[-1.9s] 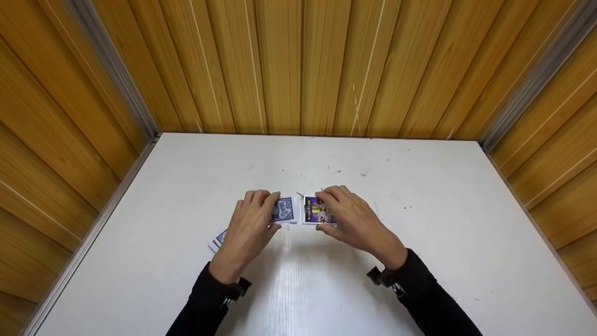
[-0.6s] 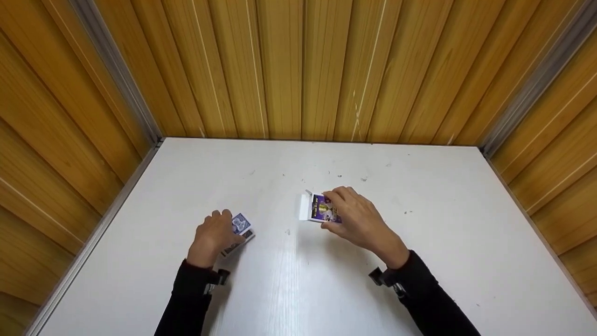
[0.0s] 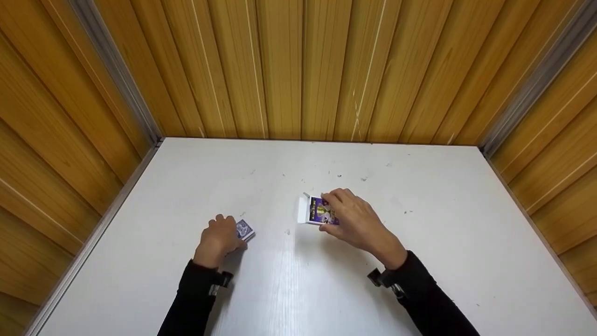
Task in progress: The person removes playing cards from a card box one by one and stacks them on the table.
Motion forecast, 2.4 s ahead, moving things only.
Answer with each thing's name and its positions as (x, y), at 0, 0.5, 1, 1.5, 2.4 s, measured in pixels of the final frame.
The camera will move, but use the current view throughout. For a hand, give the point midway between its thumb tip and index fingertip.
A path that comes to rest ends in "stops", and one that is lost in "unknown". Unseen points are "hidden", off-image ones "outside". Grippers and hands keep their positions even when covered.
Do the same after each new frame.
purple card box: (321, 211) (319, 214) (318, 216) (317, 216) (310, 224)
left hand: (243, 241) (241, 242) (240, 243) (239, 244) (288, 217)
right hand: (326, 217) (323, 219) (322, 221) (321, 222) (313, 230)

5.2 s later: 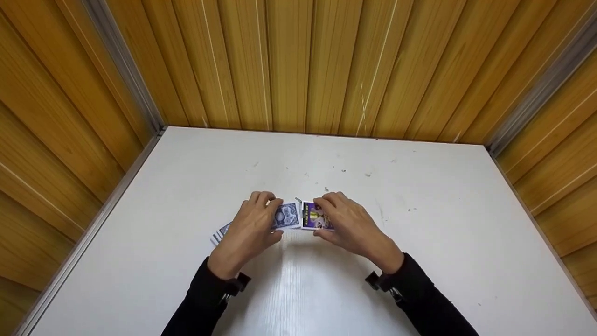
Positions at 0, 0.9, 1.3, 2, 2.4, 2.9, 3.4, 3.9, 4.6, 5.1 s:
blue-backed playing card: (285, 216) (239, 204) (235, 206) (243, 217) (245, 220) (245, 223) (244, 223) (244, 223) (244, 223) hidden
left hand: (286, 220) (238, 210) (236, 215) (243, 228) (242, 232) (244, 235) (238, 236) (237, 236) (239, 237) (272, 210)

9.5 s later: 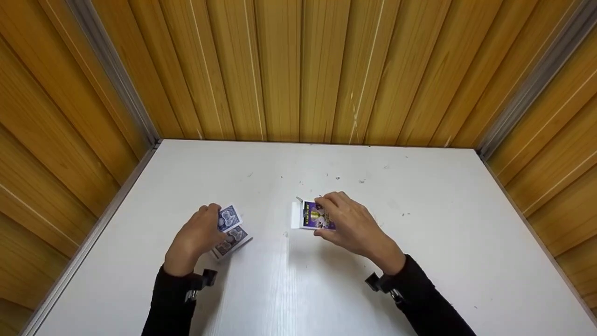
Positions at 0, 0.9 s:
left hand: (227, 227) (230, 240)

